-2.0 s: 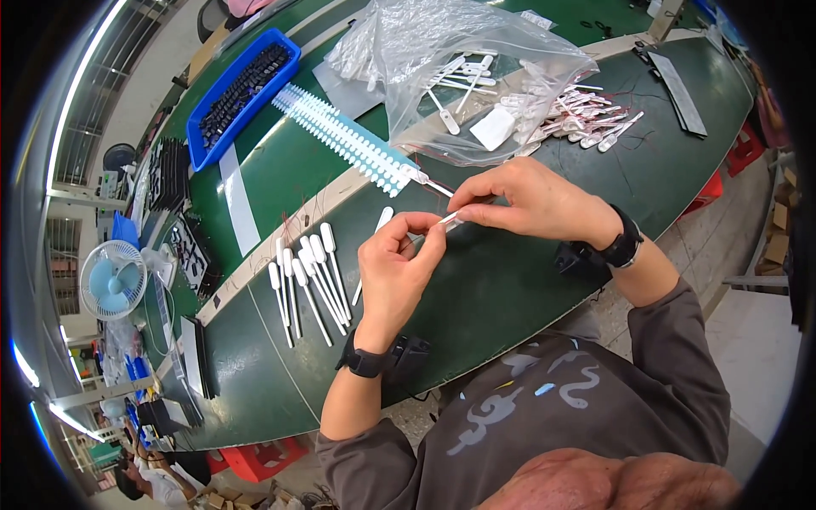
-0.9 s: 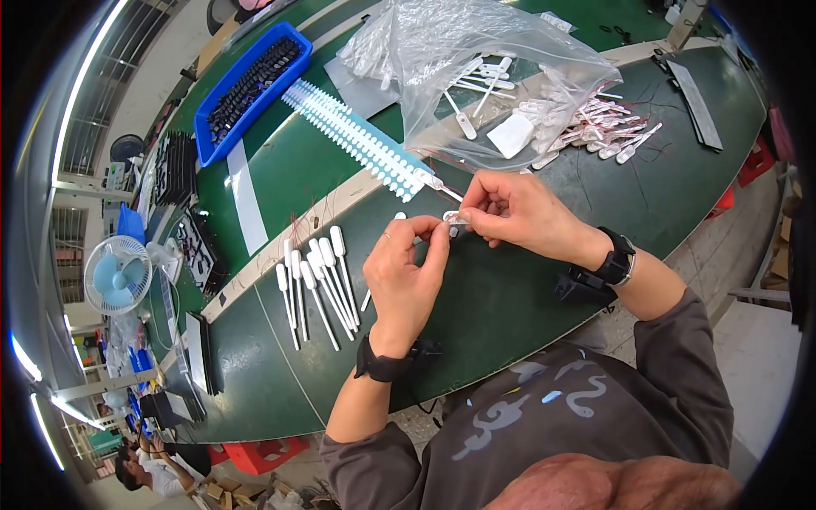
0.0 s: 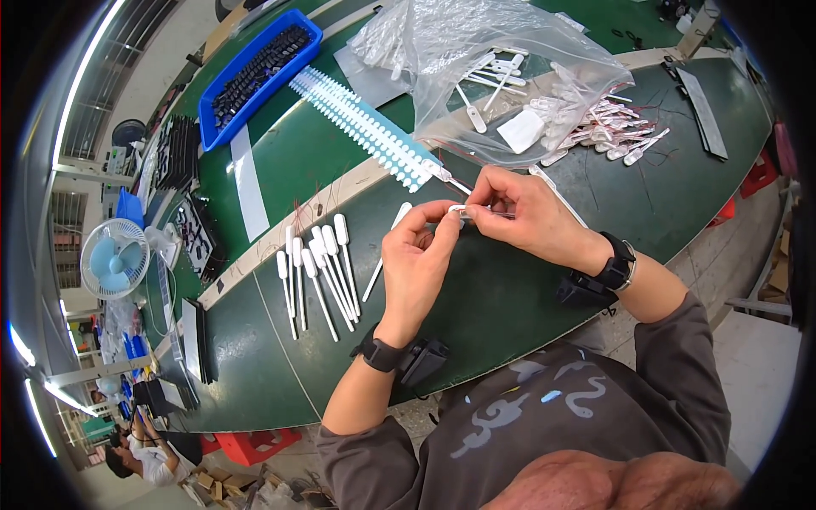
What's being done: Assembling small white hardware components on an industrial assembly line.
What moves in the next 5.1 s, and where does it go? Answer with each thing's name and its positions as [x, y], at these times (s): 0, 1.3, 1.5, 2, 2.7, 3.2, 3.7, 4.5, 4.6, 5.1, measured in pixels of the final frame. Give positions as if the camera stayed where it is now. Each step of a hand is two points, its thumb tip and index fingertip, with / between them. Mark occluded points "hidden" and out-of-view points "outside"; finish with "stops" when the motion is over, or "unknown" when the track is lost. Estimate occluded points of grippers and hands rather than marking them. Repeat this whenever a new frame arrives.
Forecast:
white long-stemmed plastic housing with wire: [469, 210] [477, 211] [478, 209] [476, 217] [483, 216] [484, 217] [483, 240] [500, 180] [497, 178] [476, 184]
white paddle-shaped plastic cover: [383, 259] [383, 259] [383, 259] [383, 259] [383, 259] [383, 259] [383, 259] [401, 223] [401, 221] [453, 198]
left hand: [453, 212]/[454, 213] [448, 224]/[443, 219] [446, 223]/[443, 219] [442, 226]/[445, 217] [444, 228]/[446, 220] [453, 234]/[450, 224] [454, 255]/[449, 250] [404, 223]/[392, 219] [405, 223]/[393, 219] [441, 209]/[432, 195]
right hand: [474, 217]/[481, 210] [475, 218]/[487, 210] [474, 217]/[487, 209] [474, 223]/[487, 215] [471, 227]/[470, 221] [475, 228]/[471, 221] [482, 251]/[475, 244] [511, 122]/[499, 130] [510, 124]/[499, 131] [497, 138]/[486, 142]

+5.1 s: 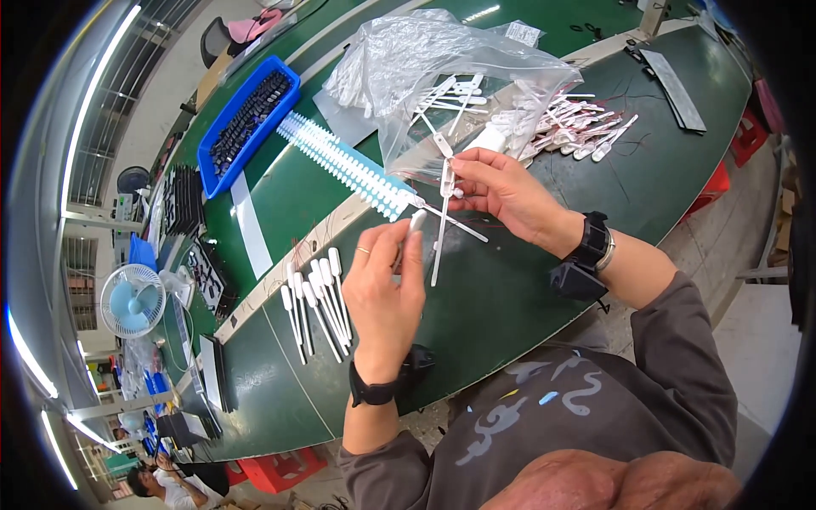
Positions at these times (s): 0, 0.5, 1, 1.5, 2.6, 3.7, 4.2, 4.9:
white long-stemmed plastic housing with wire: [445, 208] [443, 218] [443, 208] [439, 202] [429, 223] [430, 230] stops
white paddle-shaped plastic cover: [414, 226] [378, 248] [449, 249] [451, 251] [415, 248] [432, 251] [407, 249] [395, 248]
left hand: [410, 236]/[402, 225] [397, 237]/[400, 231] [465, 233]/[473, 227] [472, 239]/[474, 225] [435, 238]/[430, 250] [430, 248]/[422, 244] [432, 239]/[419, 238] [425, 241]/[419, 234]
right hand: [458, 162]/[449, 167] [458, 170]/[445, 176] [469, 158]/[450, 169] [468, 162]/[457, 165] [443, 206]/[438, 203] [439, 214]/[435, 212] unknown

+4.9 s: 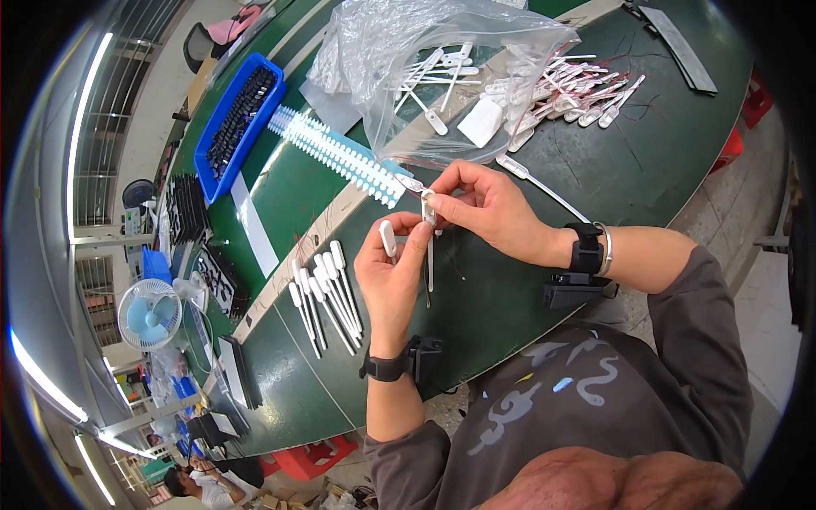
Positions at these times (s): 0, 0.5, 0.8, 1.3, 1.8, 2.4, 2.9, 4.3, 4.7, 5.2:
white paddle-shaped plastic cover: [389, 242] [391, 241] [390, 240] [427, 250] [424, 252] [422, 254] [436, 259] [410, 259] [419, 257] [382, 249]

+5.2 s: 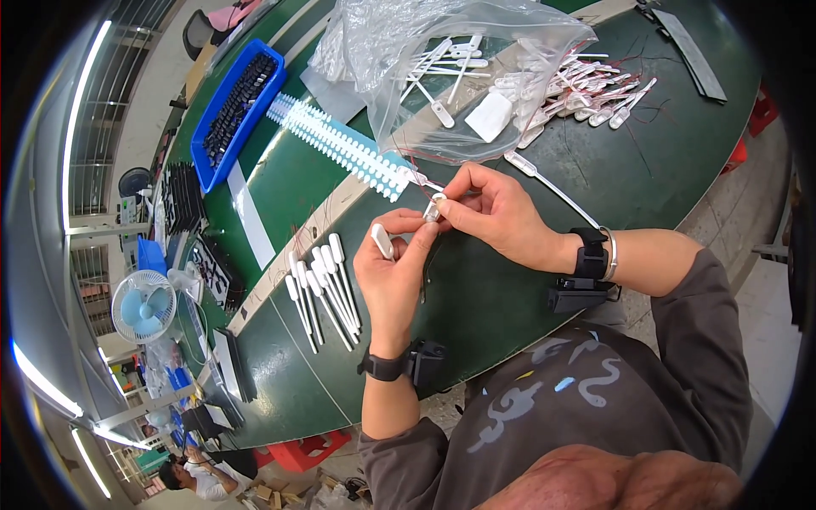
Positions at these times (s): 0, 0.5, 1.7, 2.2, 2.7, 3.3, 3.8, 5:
white long-stemmed plastic housing with wire: [431, 217] [433, 217] [430, 214] [440, 187] [435, 187] [422, 210] [422, 214] [433, 217]
white paddle-shaped plastic cover: [384, 244] [384, 238] [380, 220] [436, 214] [429, 209] [425, 207] [424, 212] [404, 321]
left hand: [430, 226]/[420, 220] [431, 227]/[424, 217] [376, 224]/[375, 212] [434, 224]/[424, 199] [431, 220]/[416, 201] [428, 219]/[414, 203] [430, 222]/[417, 208] [434, 221]/[446, 206]
right hand: [444, 206]/[447, 204] [447, 206]/[447, 204] [454, 167]/[451, 176] [453, 179]/[449, 183] [448, 184]/[442, 189] [446, 179]/[437, 189] [442, 184]/[434, 190] [442, 193]/[441, 198]

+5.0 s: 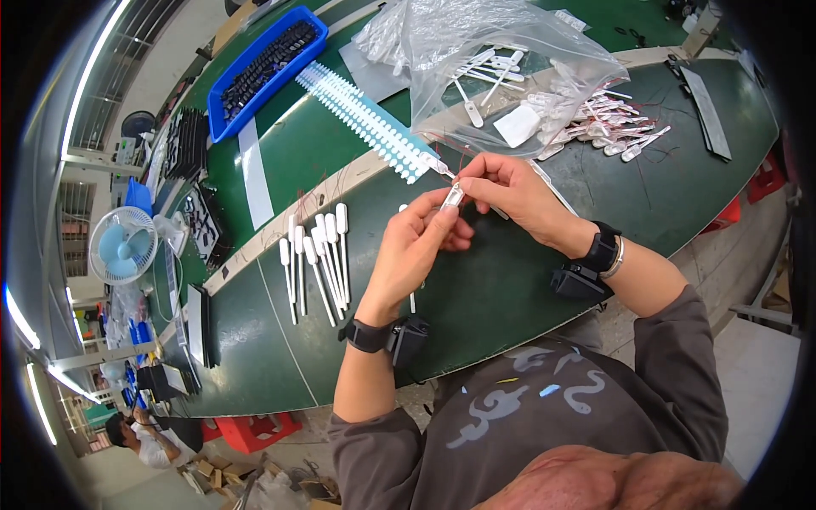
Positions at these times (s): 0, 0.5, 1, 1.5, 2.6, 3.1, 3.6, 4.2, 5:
left hand: [450, 206]/[461, 197] [447, 215]/[463, 217] [447, 216]/[460, 218] [442, 213]/[458, 216] [447, 218]/[454, 228] [450, 216]/[455, 227] [452, 219]/[449, 230] [453, 221]/[450, 236] [455, 224]/[459, 223]
right hand: [462, 182]/[460, 188] [474, 195]/[460, 189] [475, 199]/[470, 193] stops

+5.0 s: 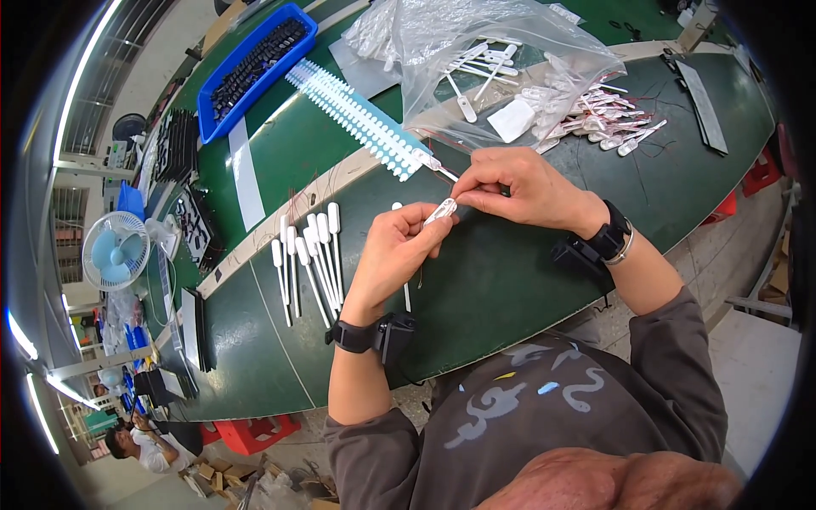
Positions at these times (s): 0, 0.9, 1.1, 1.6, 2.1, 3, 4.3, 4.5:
white long-stemmed plastic housing with wire: [440, 213] [442, 209] [452, 211] [446, 202] [448, 191] [464, 167] [425, 191] [419, 195]
left hand: [449, 222]/[453, 221] [435, 223]/[454, 197] [439, 224]/[452, 195] [439, 212]/[439, 190] [439, 204]/[440, 194] [451, 191]/[442, 192] [428, 195]/[430, 181] [437, 197]/[437, 187]
right hand: [469, 201]/[462, 195] [462, 194]/[454, 183] [457, 221]/[447, 212] [455, 194]/[441, 193] [460, 188]/[446, 183] [480, 161]/[470, 160] [462, 186]/[454, 180] [457, 192]/[448, 187]

